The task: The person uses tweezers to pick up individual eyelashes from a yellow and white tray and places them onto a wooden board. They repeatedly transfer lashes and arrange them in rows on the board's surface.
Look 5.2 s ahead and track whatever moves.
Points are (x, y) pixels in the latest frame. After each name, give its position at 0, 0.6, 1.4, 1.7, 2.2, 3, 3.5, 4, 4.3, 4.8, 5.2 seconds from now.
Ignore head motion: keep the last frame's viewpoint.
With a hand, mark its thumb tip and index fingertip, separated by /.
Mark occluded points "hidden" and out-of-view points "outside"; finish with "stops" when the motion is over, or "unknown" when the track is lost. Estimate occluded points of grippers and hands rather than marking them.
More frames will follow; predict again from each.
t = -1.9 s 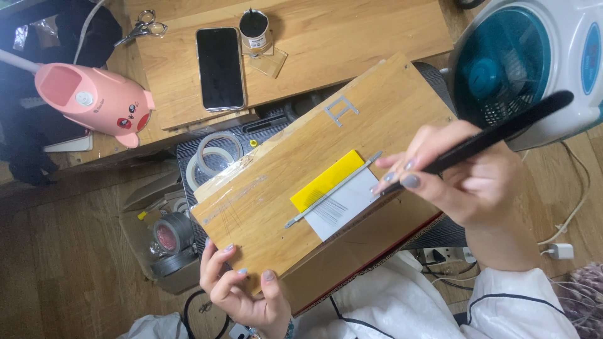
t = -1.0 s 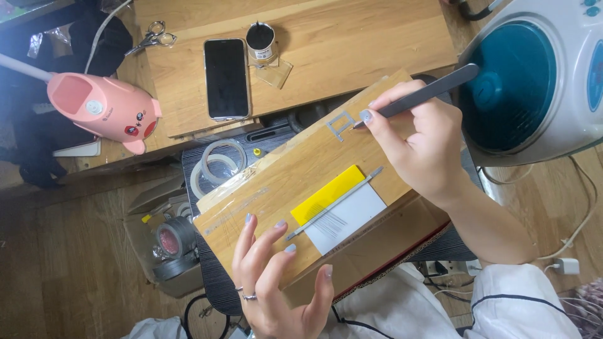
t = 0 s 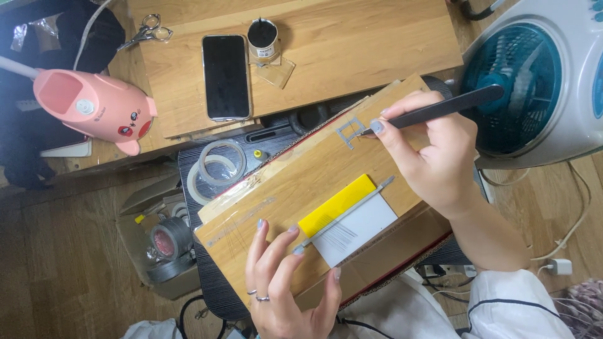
black tweezers: (432, 112) (432, 130) (456, 128) (446, 180) (445, 197) (443, 199) stops
left hand: (332, 268)/(303, 254) (337, 266)/(303, 251) (336, 264)/(300, 249) (352, 260)/(300, 245) (347, 252)/(300, 244) (345, 250)/(302, 245) (347, 253)/(303, 239) (344, 250)/(301, 244) stops
right hand: (378, 123)/(390, 113) (377, 130)/(386, 123) (390, 149)/(395, 143) (393, 202)/(397, 191) (397, 221)/(394, 209) (397, 223)/(395, 211) (395, 224)/(395, 209) (391, 228)/(388, 224) (398, 224)/(396, 212) stops

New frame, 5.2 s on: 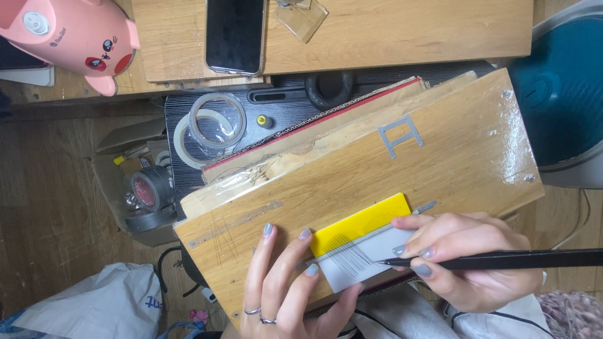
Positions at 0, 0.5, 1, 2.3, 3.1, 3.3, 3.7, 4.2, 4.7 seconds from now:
black tweezers: (498, 260) (496, 259) (501, 258) (497, 261) (485, 259) stops
left hand: (359, 284)/(310, 276) (360, 285)/(312, 276) (358, 285)/(314, 272) (358, 287)/(357, 241) (360, 285)/(318, 254) stops
right hand: (424, 267)/(426, 254) (421, 266)/(425, 251) (431, 264)/(436, 252) (420, 265)/(422, 255) (408, 259)/(418, 248) stops

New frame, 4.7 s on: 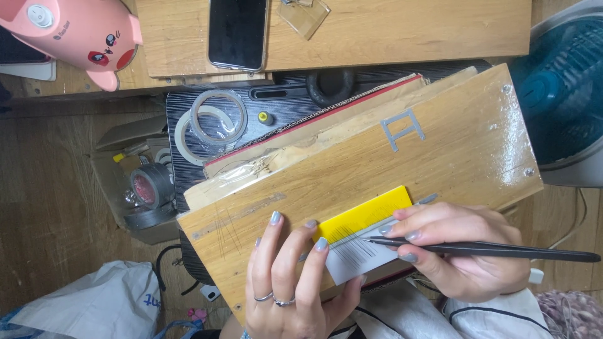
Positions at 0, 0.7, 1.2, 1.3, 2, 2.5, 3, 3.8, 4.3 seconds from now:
black tweezers: (482, 249) (487, 246) (483, 246) (483, 247) (566, 164) (558, 120) (581, 126) (491, 221) (482, 230)
right hand: (405, 249)/(414, 238) (415, 247)/(424, 235) (410, 250)/(416, 237) (410, 249)/(416, 237) (485, 148)/(506, 151) (465, 119)/(476, 123) (482, 117)/(498, 123) (410, 236)/(418, 223) (403, 243)/(410, 232)

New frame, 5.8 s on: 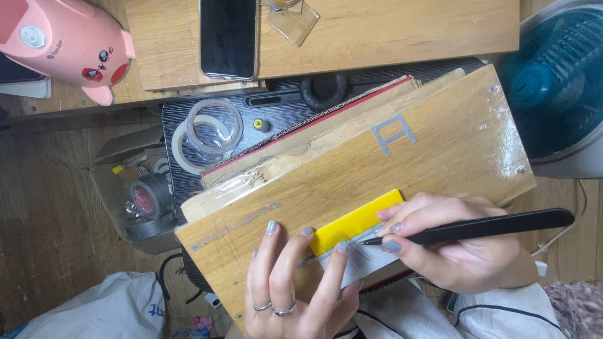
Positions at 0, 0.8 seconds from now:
black tweezers: (467, 230) (491, 211)
left hand: (348, 273)/(340, 250) (358, 290)/(333, 256)
right hand: (392, 244)/(397, 230) (422, 237)/(427, 221)

